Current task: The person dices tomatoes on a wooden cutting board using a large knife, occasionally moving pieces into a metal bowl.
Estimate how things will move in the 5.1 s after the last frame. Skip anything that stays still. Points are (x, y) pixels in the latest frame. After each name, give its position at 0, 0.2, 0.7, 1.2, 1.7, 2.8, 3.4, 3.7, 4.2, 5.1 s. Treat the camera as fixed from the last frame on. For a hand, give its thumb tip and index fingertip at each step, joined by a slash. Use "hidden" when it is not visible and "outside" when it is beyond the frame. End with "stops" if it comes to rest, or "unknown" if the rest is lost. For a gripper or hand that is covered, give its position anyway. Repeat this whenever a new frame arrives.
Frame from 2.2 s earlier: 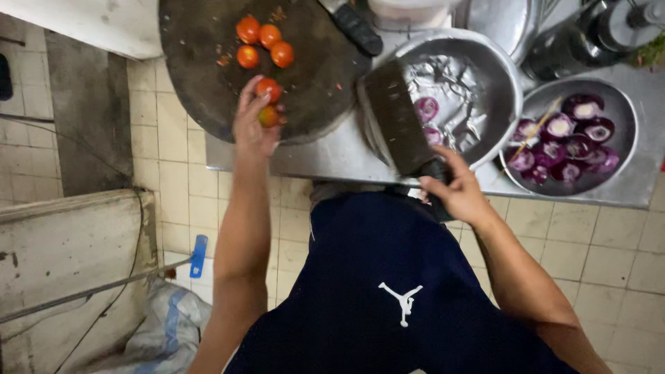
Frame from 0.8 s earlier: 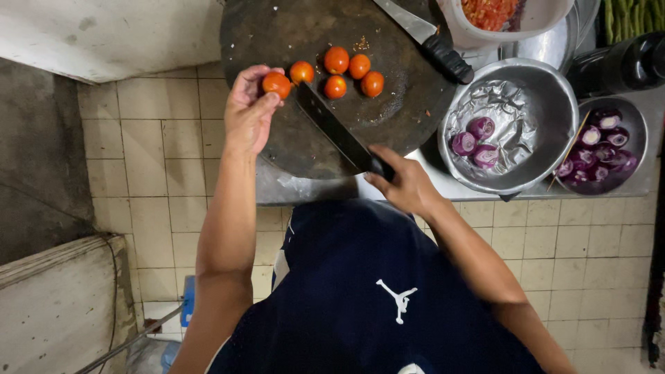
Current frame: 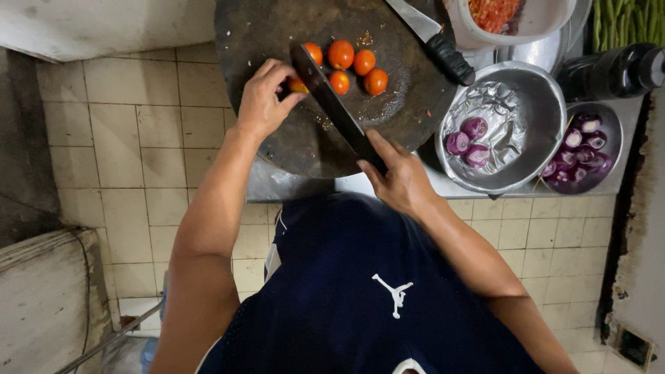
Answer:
large dark cleaver: (335, 108) (326, 100) (398, 76) (395, 88) (434, 86) (443, 66) (397, 64) (394, 69) (354, 132) (344, 126)
yellowish-orange tomato: (297, 86) (298, 87) (299, 80) (272, 117) (272, 117) (272, 117) (245, 99) (290, 97) (329, 121) (332, 114)
left hand: (303, 96)/(294, 76) (303, 98)/(293, 78) (308, 102)/(294, 67) (230, 98)/(201, 74) (265, 276)/(268, 280) (221, 213)/(208, 207) (268, 115)/(252, 89) (289, 100)/(288, 84) (314, 127)/(324, 117) (311, 128)/(319, 119)
right hand: (362, 167)/(371, 132) (350, 154)/(356, 117) (401, 141)/(419, 108) (402, 138)/(415, 104) (432, 134)/(442, 105) (446, 115)/(456, 82) (402, 121)/(410, 88) (401, 129)/(409, 98) (394, 177)/(391, 143) (389, 173)/(385, 144)

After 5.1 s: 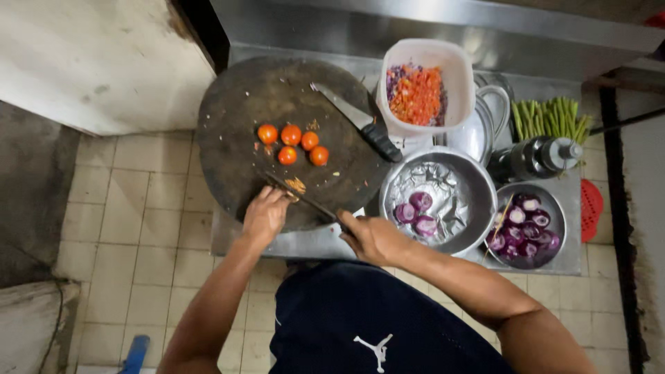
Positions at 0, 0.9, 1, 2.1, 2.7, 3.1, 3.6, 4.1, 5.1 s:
large dark cleaver: (306, 201) (325, 189) (329, 192) (317, 197) (335, 187) (313, 207) (316, 187) (315, 189) (306, 189)
yellowish-orange tomato: (293, 189) (275, 194) (275, 197) (293, 182) (314, 178) stops
red tomato: (287, 156) (287, 156) (287, 156) (287, 156) (284, 155) (241, 157) (287, 175) stops
left hand: (284, 205)/(291, 198) (281, 198)/(281, 181) (277, 193)/(289, 173) (296, 191)/(294, 183) (283, 169)/(279, 148) (239, 159)/(233, 151) (294, 182)/(285, 169) (288, 184)/(278, 174) (284, 187)/(289, 180)
right hand: (345, 239)/(340, 215) (354, 235)/(352, 210) (357, 232)/(359, 205) (344, 233)/(345, 209) (357, 235)/(359, 216) (343, 242)/(341, 221) (343, 227)/(343, 206) (339, 223)/(343, 208) (335, 228)/(318, 197)

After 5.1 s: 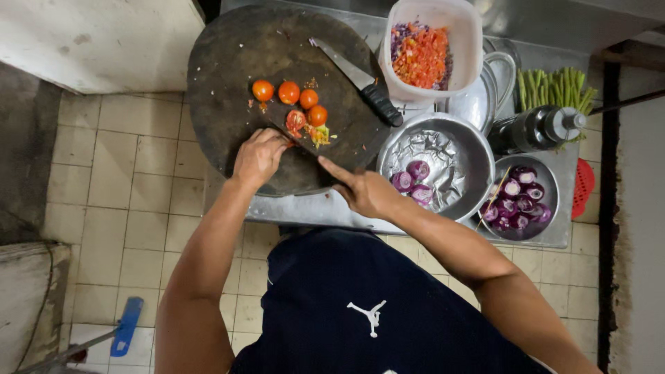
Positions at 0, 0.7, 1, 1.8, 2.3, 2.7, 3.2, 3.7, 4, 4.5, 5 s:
large dark cleaver: (306, 152) (299, 155) (296, 153) (320, 133) (316, 140) (314, 143) (310, 140) (305, 150) (303, 153) (343, 125) (309, 164)
red tomato: (288, 139) (287, 141) (287, 141) (295, 140) (302, 137) (298, 138) (295, 136) (297, 131) (296, 133) (303, 115) (217, 111)
left hand: (283, 150)/(288, 143) (278, 153)/(277, 149) (277, 155)/(276, 152) (286, 144)/(297, 120) (307, 144)/(296, 127) (302, 145)/(291, 130) (296, 145)/(287, 135) (292, 148)/(284, 142) (288, 150)/(285, 146) (305, 126)/(298, 112) (214, 113)/(216, 106)
right hand: (336, 194)/(319, 161) (333, 196)/(318, 164) (332, 196)/(317, 163) (344, 171)/(336, 134) (343, 184)/(335, 151) (343, 185)/(334, 152) (339, 187)/(329, 154) (335, 188)/(324, 152) (334, 191)/(321, 156) (355, 175)/(359, 138) (339, 201)/(335, 167)

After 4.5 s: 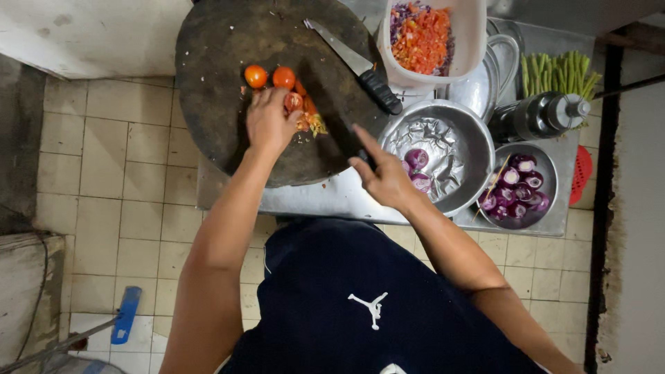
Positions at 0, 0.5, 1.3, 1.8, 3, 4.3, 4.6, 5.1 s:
large dark cleaver: (332, 112) (299, 153) (296, 142) (294, 142) (316, 123) (303, 139) (307, 147) (325, 130)
red tomato: (256, 76) (256, 76) (256, 76) (256, 76) (256, 76) (256, 76) (251, 73) (260, 101)
red tomato: (293, 102) (214, 94) (289, 123) (287, 127) (285, 123) (297, 109) stops
left hand: (295, 113)/(287, 98) (200, 100)/(203, 93) (286, 148)/(289, 140) (278, 149)/(280, 143) (292, 139)/(284, 120) (270, 127)/(269, 123) (256, 83)/(258, 57) (268, 104)/(260, 86)
right hand: (346, 165)/(350, 126) (331, 191)/(326, 156) (333, 186)/(321, 155) (332, 189)/(318, 158) (344, 182)/(340, 147) (330, 186)/(324, 151) (338, 187)/(336, 161) (345, 165)/(344, 148)

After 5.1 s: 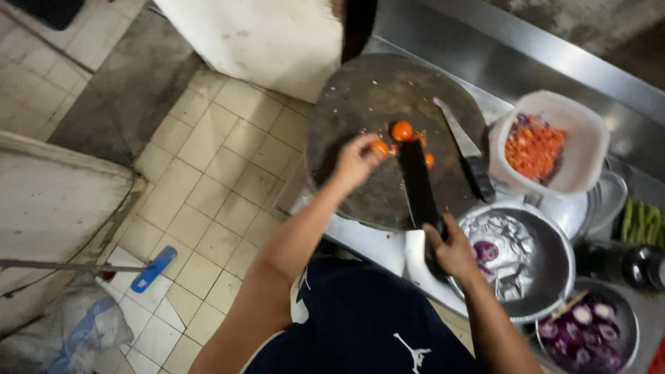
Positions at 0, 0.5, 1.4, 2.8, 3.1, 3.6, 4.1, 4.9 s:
large dark cleaver: (421, 192) (417, 201) (407, 202) (398, 206) (418, 199) (425, 189) (416, 194) (408, 201)
red tomato: (379, 150) (390, 180) (396, 182) (394, 186) (391, 189) (400, 183) stops
left hand: (381, 154)/(381, 138) (393, 192)/(392, 173) (383, 196)/(385, 194) (372, 201)/(375, 197) (375, 199)/(384, 183) (394, 192)/(392, 177) (390, 193)/(390, 185) (384, 194)/(383, 189)
right hand: (428, 229)/(431, 214) (426, 248)/(434, 235) (418, 243)/(429, 234) (409, 247)/(419, 237) (426, 243)/(438, 235) (434, 241)/(445, 232) (425, 240)/(435, 231) (419, 240)/(430, 233)

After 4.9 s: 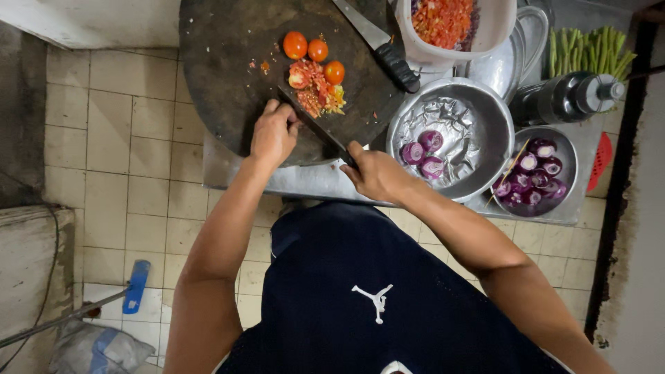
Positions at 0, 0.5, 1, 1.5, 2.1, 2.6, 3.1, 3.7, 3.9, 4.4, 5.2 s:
large dark cleaver: (317, 127) (329, 109) (320, 143) (331, 117) (328, 126) (321, 120) (345, 90) (334, 119) (331, 120) (342, 121) (331, 126)
red tomato: (306, 104) (299, 110) (248, 61) (305, 103) (302, 108) (300, 110) (308, 105) (311, 109) (310, 108) (321, 103) (312, 112)
left hand: (296, 125)/(292, 120) (282, 100)/(285, 84) (251, 69)/(248, 60) (303, 113)/(303, 105) (298, 117)/(302, 111) (293, 121)/(298, 115) (306, 114)/(311, 98) (313, 116)/(306, 99) (313, 119)/(306, 101) (315, 117)/(311, 108) (289, 64)/(297, 30)
right hand: (343, 167)/(352, 154) (354, 158)/(360, 144) (352, 179)/(353, 162) (355, 159)/(360, 141) (351, 161)/(352, 135) (349, 166)/(349, 138) (364, 155)/(371, 123) (355, 164)/(360, 134) (353, 163)/(358, 134) (359, 166)/(362, 135) (351, 176)/(353, 147)

